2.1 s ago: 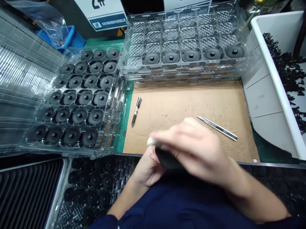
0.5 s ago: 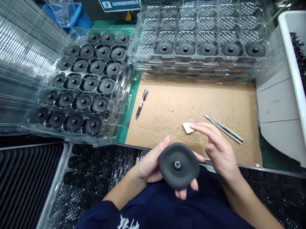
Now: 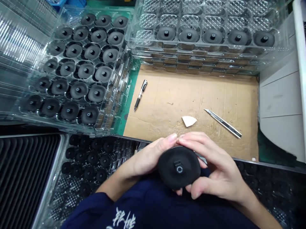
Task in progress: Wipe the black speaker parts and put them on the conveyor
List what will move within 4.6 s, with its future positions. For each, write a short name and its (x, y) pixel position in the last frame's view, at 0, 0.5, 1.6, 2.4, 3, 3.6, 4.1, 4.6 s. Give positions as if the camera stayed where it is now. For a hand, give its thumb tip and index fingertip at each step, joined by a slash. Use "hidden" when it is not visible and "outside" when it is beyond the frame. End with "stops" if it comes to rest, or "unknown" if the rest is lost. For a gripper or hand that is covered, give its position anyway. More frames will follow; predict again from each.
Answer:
black speaker part: (179, 168) (178, 165) (177, 160) (171, 139) (157, 114) (160, 110) stops
left hand: (179, 135)/(203, 165) (175, 131)/(202, 161) (173, 127)/(200, 155) (168, 118)/(186, 133) (146, 104)/(154, 113) (146, 112)/(152, 110) (144, 112)/(150, 109) (142, 112)/(149, 108)
right hand: (191, 204)/(181, 143) (192, 207)/(180, 140) (185, 190)/(179, 138) (176, 152)/(183, 117) unknown

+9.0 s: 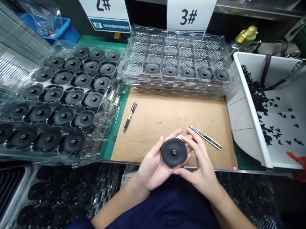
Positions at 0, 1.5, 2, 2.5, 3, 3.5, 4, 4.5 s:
black speaker part: (174, 152) (175, 156) (172, 155) (173, 158) (174, 161) (176, 163) (169, 168) (164, 167)
left hand: (165, 137)/(180, 131) (165, 140)/(182, 136) (165, 141)/(182, 136) (164, 143)/(181, 138) (165, 144)/(182, 142) (168, 147)/(183, 144) (158, 151)/(182, 160) (154, 160)/(172, 153)
right hand: (174, 170)/(183, 139) (175, 170)/(182, 144) (172, 172)/(180, 143) (172, 175)/(180, 146) (173, 178)/(181, 148) (176, 183)/(183, 150) (174, 187)/(172, 152) (185, 158)/(178, 140)

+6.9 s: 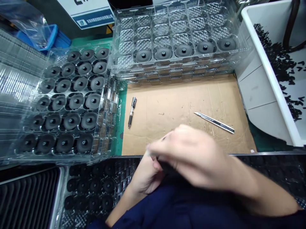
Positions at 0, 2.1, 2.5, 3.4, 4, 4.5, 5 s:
black speaker part: (165, 165) (163, 155) (163, 158) (159, 152) (154, 139) (157, 148) (155, 146)
white wedge sponge: hidden (165, 127) (187, 131) (153, 139) (159, 138) (163, 137) (155, 135)
left hand: (166, 159)/(166, 129) (151, 157)/(168, 142) (149, 159)/(169, 140) (144, 158)/(158, 140) (153, 149)/(155, 130) (148, 154)/(151, 132) unknown
right hand: (168, 154)/(152, 150) (174, 134)/(163, 132) (186, 136)/(179, 132) (166, 143)/(154, 142) (154, 162)/(140, 151) (170, 148)/(158, 141) (166, 140)/(154, 137)

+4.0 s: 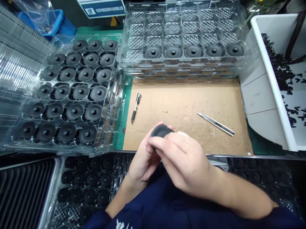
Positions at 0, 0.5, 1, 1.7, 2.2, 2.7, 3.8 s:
black speaker part: (161, 134) (165, 142) (162, 141) (159, 139) (170, 141) (178, 155) (178, 138)
white wedge sponge: (168, 132) (172, 132) (164, 130) (180, 122) stops
right hand: (164, 154)/(151, 143) (178, 143)/(166, 136) (175, 134)/(163, 131) (192, 127)/(187, 124) (193, 143)/(189, 135) (187, 162)/(187, 153) (193, 146)/(191, 145)

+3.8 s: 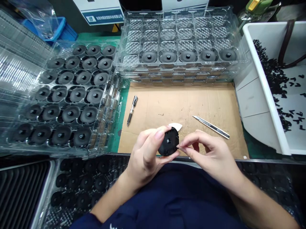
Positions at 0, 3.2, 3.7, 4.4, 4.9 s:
black speaker part: hidden hidden hidden (209, 86) (170, 104)

